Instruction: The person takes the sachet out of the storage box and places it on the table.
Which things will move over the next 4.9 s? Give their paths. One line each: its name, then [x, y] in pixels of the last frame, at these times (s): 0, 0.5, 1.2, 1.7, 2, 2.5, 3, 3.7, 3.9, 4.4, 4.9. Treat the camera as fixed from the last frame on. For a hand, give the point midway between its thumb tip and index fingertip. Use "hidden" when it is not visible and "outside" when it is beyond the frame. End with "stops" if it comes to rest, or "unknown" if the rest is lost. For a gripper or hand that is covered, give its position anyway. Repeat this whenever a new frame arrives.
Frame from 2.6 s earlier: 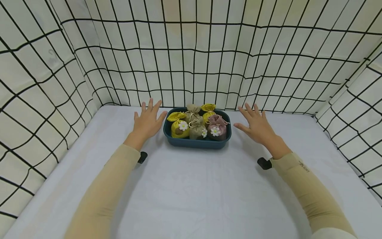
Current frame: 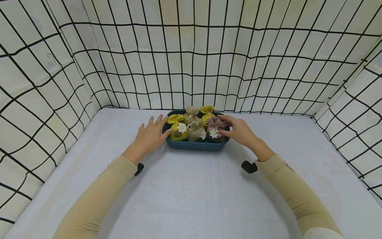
pink sachet with a white flower: [216, 131] [216, 131] [215, 131] [214, 131] [214, 131] [214, 131] [214, 130] [216, 128] [217, 127] [220, 123] [224, 121]
right hand: [211, 124] [208, 125] [209, 125] [208, 124] [207, 124] [208, 123] [209, 125] [213, 121] [214, 121] [218, 117] [222, 114]

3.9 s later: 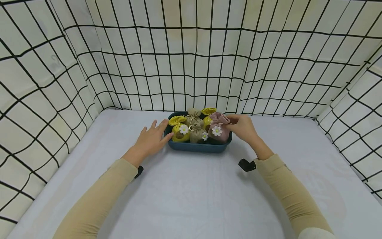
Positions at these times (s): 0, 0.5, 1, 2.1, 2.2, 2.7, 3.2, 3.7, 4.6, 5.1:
pink sachet with a white flower: [218, 128] [221, 125] [225, 122] [242, 121] [243, 121] [249, 122] [256, 121] [261, 121] [265, 124] [267, 124]
right hand: [216, 122] [219, 119] [223, 115] [241, 114] [242, 114] [248, 115] [254, 114] [259, 115] [264, 117] [265, 118]

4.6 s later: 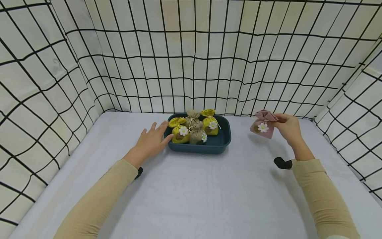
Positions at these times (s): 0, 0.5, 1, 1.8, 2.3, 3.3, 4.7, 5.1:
right hand: [262, 118] [263, 119] [265, 118] [265, 117] [265, 117] [266, 120] [274, 115] [269, 112]

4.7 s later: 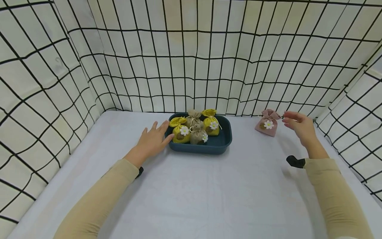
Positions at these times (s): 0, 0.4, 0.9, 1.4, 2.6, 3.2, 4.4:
right hand: [276, 115] [271, 113] [259, 114] [244, 118] [215, 126] [208, 126] [198, 129]

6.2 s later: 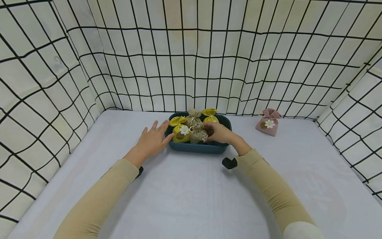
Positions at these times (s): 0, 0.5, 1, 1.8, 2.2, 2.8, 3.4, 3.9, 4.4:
beige sachet with a white flower: [199, 133] [198, 134] [197, 133] [196, 133] [196, 133] [200, 131] [206, 128] [211, 127] [219, 126]
right hand: [195, 133] [194, 135] [194, 133] [192, 133] [193, 134] [197, 130] [204, 127] [209, 128] [217, 126]

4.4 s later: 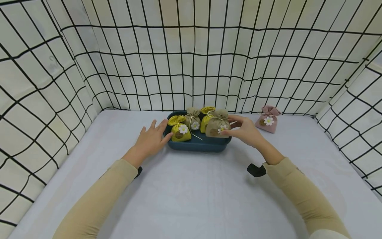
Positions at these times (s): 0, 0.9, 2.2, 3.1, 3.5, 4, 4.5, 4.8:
beige sachet with a white flower: [218, 125] [233, 122] [255, 121] [274, 120] [282, 118] [288, 121] [290, 123] [290, 126]
right hand: [216, 125] [232, 123] [254, 121] [272, 119] [281, 118] [285, 120] [287, 124] [287, 127]

